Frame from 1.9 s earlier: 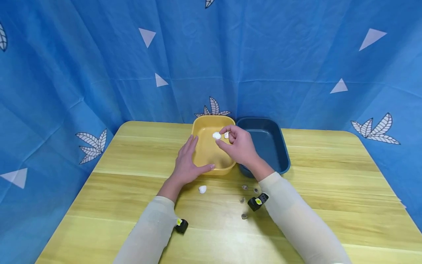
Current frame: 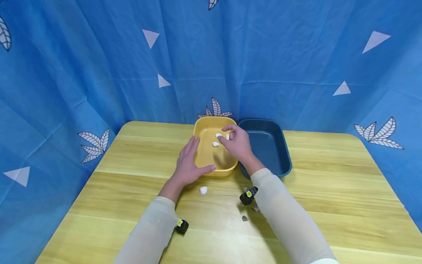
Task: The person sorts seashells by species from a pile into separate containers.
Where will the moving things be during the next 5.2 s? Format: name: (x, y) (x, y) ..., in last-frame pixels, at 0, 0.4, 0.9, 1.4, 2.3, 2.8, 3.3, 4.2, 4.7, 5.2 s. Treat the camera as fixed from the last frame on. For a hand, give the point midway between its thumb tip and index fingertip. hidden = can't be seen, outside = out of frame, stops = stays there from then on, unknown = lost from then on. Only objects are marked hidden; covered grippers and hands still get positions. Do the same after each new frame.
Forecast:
white seashell: (203, 190) (203, 190) (203, 190) (203, 190) (203, 190) (203, 190) (204, 192) (212, 187) (220, 167) (224, 143)
right hand: (222, 134) (222, 138) (221, 156) (213, 177) (206, 189) (205, 190) (205, 192) (213, 187) (221, 167) (226, 143)

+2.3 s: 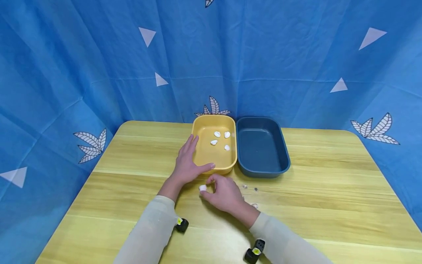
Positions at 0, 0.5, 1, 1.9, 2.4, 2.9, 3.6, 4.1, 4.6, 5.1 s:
white seashell: (202, 188) (202, 188) (203, 190) (212, 185) (219, 165) (223, 141) (223, 128) (223, 129) (222, 134) (222, 138)
right hand: (206, 187) (204, 188) (204, 190) (212, 185) (220, 165) (224, 141) (224, 128) stops

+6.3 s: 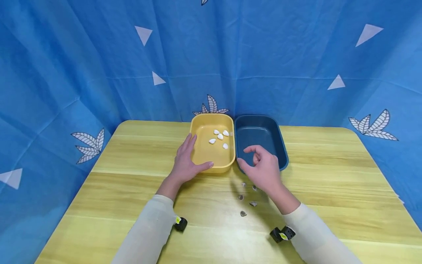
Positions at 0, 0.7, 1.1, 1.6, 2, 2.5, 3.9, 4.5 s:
small brown and white seashell: (253, 204) (253, 204) (253, 204) (253, 203) (255, 201) (256, 179) (245, 130) (244, 132)
right hand: (242, 155) (251, 179) (251, 196) (253, 202) (254, 200) (257, 180) (247, 131) (246, 132)

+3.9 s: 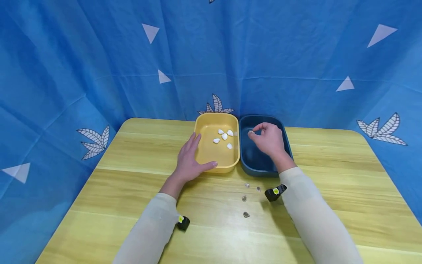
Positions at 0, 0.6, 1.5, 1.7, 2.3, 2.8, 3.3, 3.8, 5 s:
small brown and white seashell: (251, 131) (249, 132) (248, 144) stops
right hand: (252, 132) (251, 133) (255, 135) (256, 138) (260, 150) (267, 168) (267, 184) (261, 191) (259, 188)

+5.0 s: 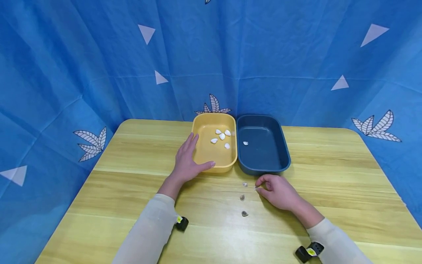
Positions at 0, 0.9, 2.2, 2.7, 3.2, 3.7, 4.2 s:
tiny dark seashell: (256, 188) (253, 180) (248, 143) (245, 145) (242, 147) stops
right hand: (257, 187) (256, 181) (249, 144) (248, 145) (250, 146) (251, 151) (252, 168)

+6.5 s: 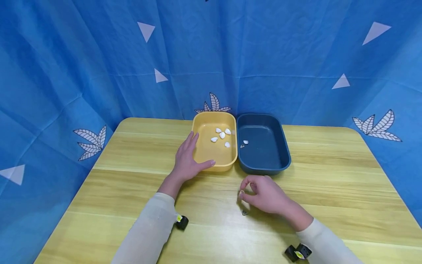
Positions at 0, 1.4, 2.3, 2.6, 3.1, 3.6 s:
small brown seashell: (241, 192) (247, 141) (245, 148) stops
right hand: (241, 192) (249, 142) (252, 141) (254, 143) (254, 156) (254, 175)

